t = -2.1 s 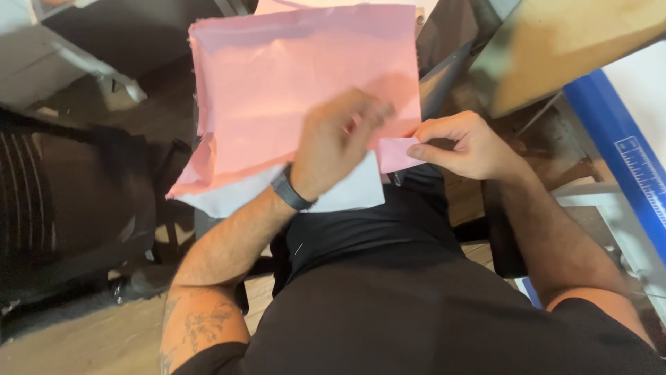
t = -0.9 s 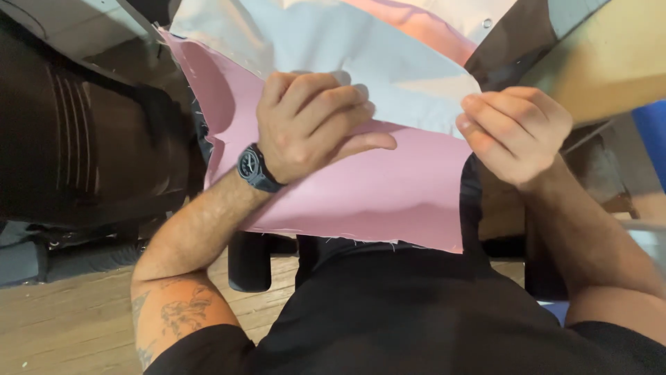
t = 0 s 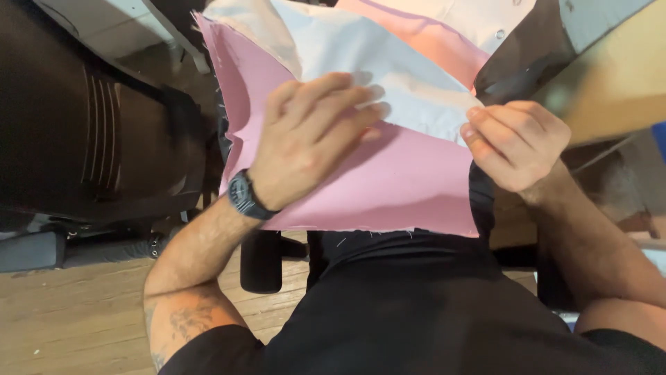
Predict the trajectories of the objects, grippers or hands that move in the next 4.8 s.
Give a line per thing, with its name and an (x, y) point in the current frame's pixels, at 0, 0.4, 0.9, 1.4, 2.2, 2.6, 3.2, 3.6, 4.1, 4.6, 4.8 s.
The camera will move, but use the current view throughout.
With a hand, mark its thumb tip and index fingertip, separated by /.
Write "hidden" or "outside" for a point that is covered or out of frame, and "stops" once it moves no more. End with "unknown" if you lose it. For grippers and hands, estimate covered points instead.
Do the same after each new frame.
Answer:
pink, white and black sewn fabric piece: (349, 146) (350, 146) (360, 132) (361, 135) (373, 131) (376, 133) (361, 140) (339, 139) (307, 127) (312, 122) (308, 117)
blue seam ripper: hidden hidden hidden hidden hidden hidden (652, 82) (491, 76) (465, 68) (443, 79) (457, 83)
left hand: (365, 135)/(373, 108) (383, 122)/(378, 116) (374, 115)/(381, 80) (386, 95)/(391, 72) (381, 129)/(386, 99) (411, 138)/(416, 109) (411, 112)/(413, 80) (381, 113)/(377, 85) (410, 101)/(398, 101) (403, 94)/(388, 100) (403, 91)/(391, 95)
right hand: (469, 118)/(476, 126) (461, 122)/(467, 129) (443, 122)/(456, 114) (465, 107)/(453, 97) outside outside outside/(648, 81) (526, 41)/(496, 56) (506, 36)/(486, 43) (463, 33)/(453, 61) (464, 29)/(451, 68)

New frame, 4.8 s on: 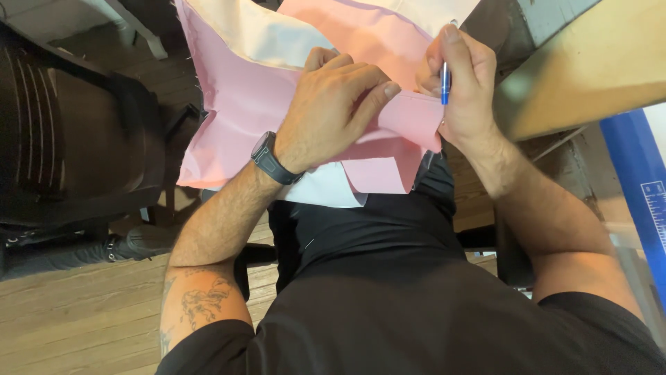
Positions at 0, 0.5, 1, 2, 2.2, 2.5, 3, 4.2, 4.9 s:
pink, white and black sewn fabric piece: (297, 115) (300, 112) (329, 109) (324, 116) (318, 119) (322, 117) (320, 110) (329, 97) (384, 76)
blue seam ripper: (445, 83) (451, 73) (480, 64) (389, 2) (380, 6) (381, 9) (372, 17) outside outside
left hand: (395, 90)/(382, 94) (401, 84)/(408, 72) (14, 78)/outside (336, 23)/(324, 42) (330, 28)/(319, 47) (334, 30)/(320, 49) (336, 33)/(323, 48) (183, 111)/(178, 115) outside
right hand: (454, 31)/(440, 69) (481, 16)/(449, 52) (531, 9)/(490, 42) outside outside outside outside outside outside

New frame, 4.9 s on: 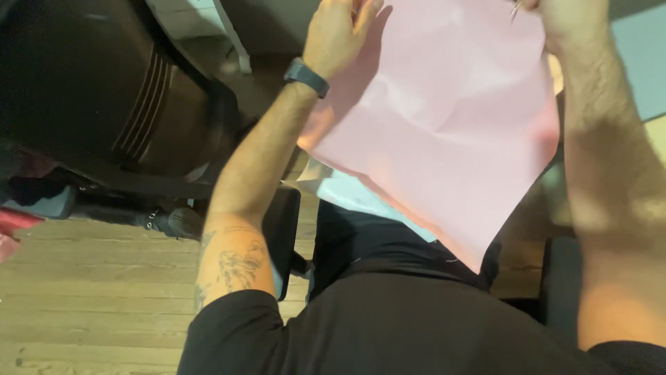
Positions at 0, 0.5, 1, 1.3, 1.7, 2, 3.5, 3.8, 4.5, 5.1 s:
pink, white and black sewn fabric piece: (442, 115) (430, 168) (376, 116) (369, 81) (366, 76) (364, 86) (357, 126) (358, 130) (361, 138) (361, 138)
blue seam ripper: (516, 8) (435, 16) (375, 21) (376, 33) (379, 42) (382, 34) (376, 64) (377, 65) (381, 66) (375, 64)
left hand: (375, 3)/(362, 18) (386, 65)/(378, 59) (347, 41)/(346, 53) (350, 41)/(351, 39) (353, 32)/(352, 31) (359, 28)/(355, 23) (324, 9)/(334, 20) (326, 16)/(335, 27) (327, 27)/(339, 35) (327, 31)/(339, 39)

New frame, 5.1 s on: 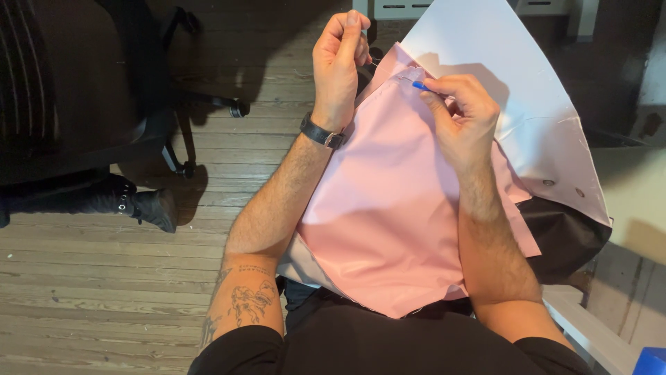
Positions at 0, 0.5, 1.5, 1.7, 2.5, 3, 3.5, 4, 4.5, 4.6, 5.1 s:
pink, white and black sewn fabric piece: (387, 198) (389, 198) (390, 192) (388, 192) (388, 191) (388, 191) (392, 198) (389, 204) (395, 211) stops
blue seam ripper: (420, 86) (449, 63) (434, 90) (431, 90) (429, 94) (429, 88) (437, 85) (474, 62) (453, 81) (442, 80) (477, 88)
left hand: (351, 18)/(368, 30) (398, 53)/(398, 35) (401, 61)/(400, 87) (400, 59)/(396, 87) (398, 57)/(389, 86) (399, 56)/(390, 85) (419, 78)/(401, 75) (410, 80)/(395, 79) (418, 119)/(416, 116) (423, 117)/(409, 128) (418, 125)/(413, 128)
right hand: (423, 93)/(427, 83) (449, 76)/(446, 68) (437, 98)/(440, 87) (434, 97)/(439, 87) (430, 100)/(439, 95) (428, 97)/(436, 88) (440, 92)/(444, 85) (478, 74)/(473, 64) (459, 88)/(459, 74) (458, 92)/(449, 74) (498, 89)/(499, 76)

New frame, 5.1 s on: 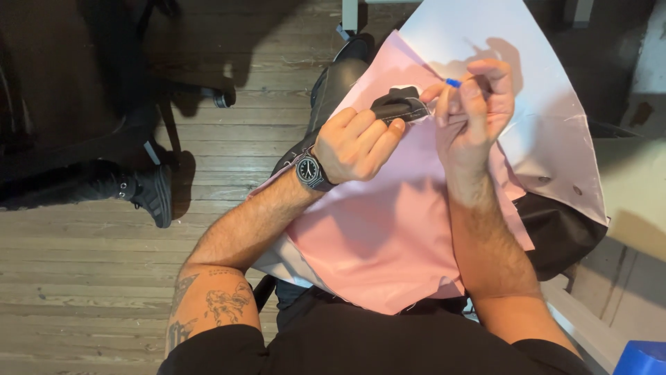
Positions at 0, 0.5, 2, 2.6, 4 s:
pink, white and black sewn fabric piece: (380, 206) (379, 206) (387, 186) (386, 189) (387, 184)
blue seam ripper: (454, 83) (456, 94) (464, 58) (447, 65) (420, 82)
left hand: (397, 122)/(392, 125) (402, 119)/(400, 115) (406, 53)/(392, 50) (415, 63)/(393, 73) (394, 69)/(399, 76)
right hand: (474, 82)/(473, 70) (480, 102)/(472, 87) (490, 55)/(474, 51) (476, 54)/(454, 60) (420, 93)/(429, 84)

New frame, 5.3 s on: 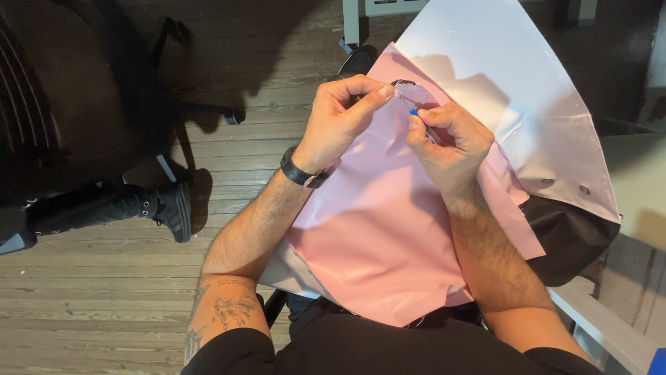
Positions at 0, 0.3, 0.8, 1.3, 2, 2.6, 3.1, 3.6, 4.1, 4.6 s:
pink, white and black sewn fabric piece: (380, 208) (381, 210) (381, 212) (382, 211) (376, 208) (382, 195) (380, 203) (374, 212) (378, 213) (387, 208)
blue seam ripper: (414, 111) (412, 113) (410, 108) (445, 88) (438, 75) (468, 65) (455, 70) (391, 122) (389, 109) (375, 123)
left hand: (385, 92)/(390, 96) (384, 93)/(390, 97) (382, 93)/(391, 93) (383, 90)/(392, 93) (269, 36)/(277, 43) (290, 72)/(292, 72) (327, 130)/(314, 104) (293, 70)/(299, 86) (306, 148)/(297, 144) (303, 145)/(295, 131)
right hand: (415, 118)/(426, 119) (412, 117)/(424, 120) (412, 115)/(418, 114) (445, 98)/(441, 91) (420, 73)/(419, 81) (444, 54)/(455, 45) (430, 64)/(455, 40) (380, 119)/(387, 114) (383, 110)/(389, 106) (369, 121)/(372, 118)

